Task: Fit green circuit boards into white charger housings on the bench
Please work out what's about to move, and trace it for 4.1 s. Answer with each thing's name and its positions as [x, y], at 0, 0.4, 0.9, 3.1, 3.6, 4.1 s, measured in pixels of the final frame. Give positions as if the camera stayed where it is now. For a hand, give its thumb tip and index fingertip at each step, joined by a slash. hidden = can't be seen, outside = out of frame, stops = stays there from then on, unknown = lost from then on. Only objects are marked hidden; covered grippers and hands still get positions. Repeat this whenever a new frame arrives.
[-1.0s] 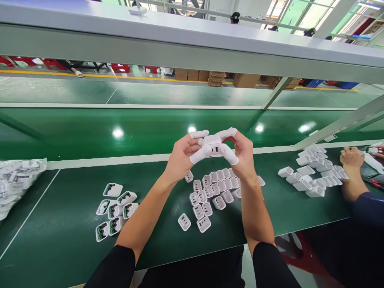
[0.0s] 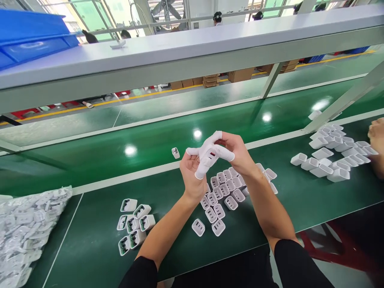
white charger housing with board fitted: [208, 155] [205, 158] [201, 152] [165, 150] stops

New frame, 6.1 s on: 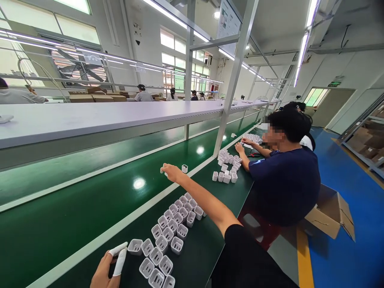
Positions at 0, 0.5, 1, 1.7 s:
empty white charger housing: [163, 170] [210, 182] [214, 193] [219, 196]
left hand: [118, 264]/[120, 252] [124, 266]/[130, 251] [133, 256]/[135, 252] [135, 258]/[140, 249]
right hand: [161, 180]/[161, 174] [205, 188]/[204, 181] [212, 197]/[210, 195] [212, 197]/[213, 195]

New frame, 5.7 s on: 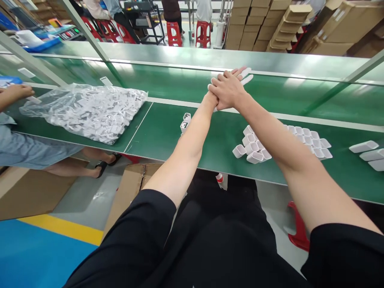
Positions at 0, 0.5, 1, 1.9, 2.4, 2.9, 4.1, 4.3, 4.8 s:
white charger housing: [187, 118] [187, 118] [187, 118] [228, 131] [225, 133] [227, 136] [222, 133] stops
green circuit board: hidden hidden [187, 118] [210, 127] [227, 134] [234, 136] [234, 132] [234, 133] [244, 136]

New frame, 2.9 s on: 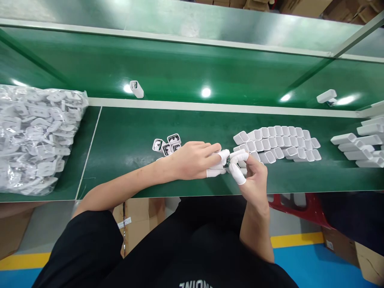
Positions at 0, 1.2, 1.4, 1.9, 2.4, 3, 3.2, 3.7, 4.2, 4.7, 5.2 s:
white charger housing: [218, 163] [210, 164] [209, 164] [211, 172] [210, 167] [210, 168] [210, 168] [211, 168] [214, 168] [210, 159] [224, 157]
green circuit board: [227, 162] [228, 161] [228, 164] [245, 184] [233, 184] [228, 184] [227, 184] [226, 182] [220, 170] [216, 155] hidden
left hand: [221, 168]/[217, 162] [220, 177]/[227, 154] [222, 179]/[229, 161] [219, 181]/[226, 165] [218, 177]/[227, 162] [222, 178]/[228, 166] [223, 178]/[227, 165] [222, 177]/[229, 166] [228, 169]/[229, 162] [227, 154]/[217, 151] [223, 176]/[224, 150]
right hand: [228, 163]/[229, 167] [227, 167]/[242, 165] [229, 169]/[243, 167] [237, 199]/[256, 173] [221, 200]/[256, 175] [217, 195]/[251, 175] [217, 197]/[254, 175] [218, 194]/[251, 172] [215, 184]/[248, 156] [214, 167]/[234, 158] [240, 175]/[232, 148]

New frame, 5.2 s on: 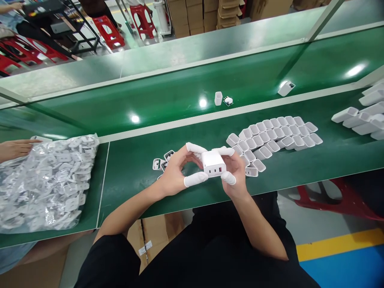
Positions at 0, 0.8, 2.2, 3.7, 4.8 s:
white charger housing: [213, 162] [209, 158] [189, 192] [141, 185] [141, 185]
white charger housing: [218, 98] [218, 98] [218, 98] [218, 98] [132, 99]
green circuit board: [229, 101] [229, 101] [229, 101] [157, 114] [128, 69]
left hand: [207, 180]/[207, 156] [210, 171]/[205, 153] [187, 215]/[177, 189] [128, 150]/[121, 147] [133, 107]/[103, 92]
right hand: [220, 177]/[215, 153] [216, 167]/[211, 147] [187, 210]/[185, 185] [168, 120]/[161, 115] [115, 70]/[114, 46]

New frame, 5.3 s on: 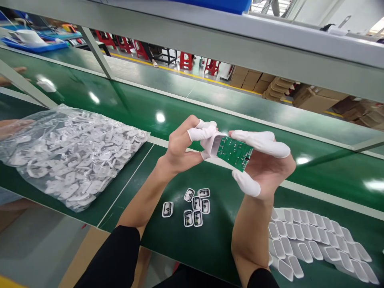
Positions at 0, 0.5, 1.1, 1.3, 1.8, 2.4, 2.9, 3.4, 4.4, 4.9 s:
white charger housing: [211, 144] [211, 145] [212, 145] [213, 141] [210, 134] [216, 142] [224, 143] [225, 137] [225, 142] [223, 140]
green circuit board: [234, 153] [228, 154] [228, 151] [223, 140] [216, 128] [226, 126] hidden hidden hidden hidden
left hand: [220, 155]/[214, 136] [222, 161]/[215, 137] [222, 156]/[220, 135] [225, 157]/[218, 129] [226, 151]/[211, 125] [225, 166]/[219, 128] [229, 170]/[212, 144] [233, 155]/[216, 132] [236, 164]/[214, 141] [230, 156]/[218, 133]
right hand: [229, 169]/[254, 145] [221, 169]/[244, 146] [219, 164]/[235, 140] [218, 160]/[235, 131] [214, 156]/[220, 129] [215, 156]/[228, 127] [233, 155]/[225, 134] [233, 147]/[224, 127] [247, 140]/[220, 133] [247, 136]/[220, 128]

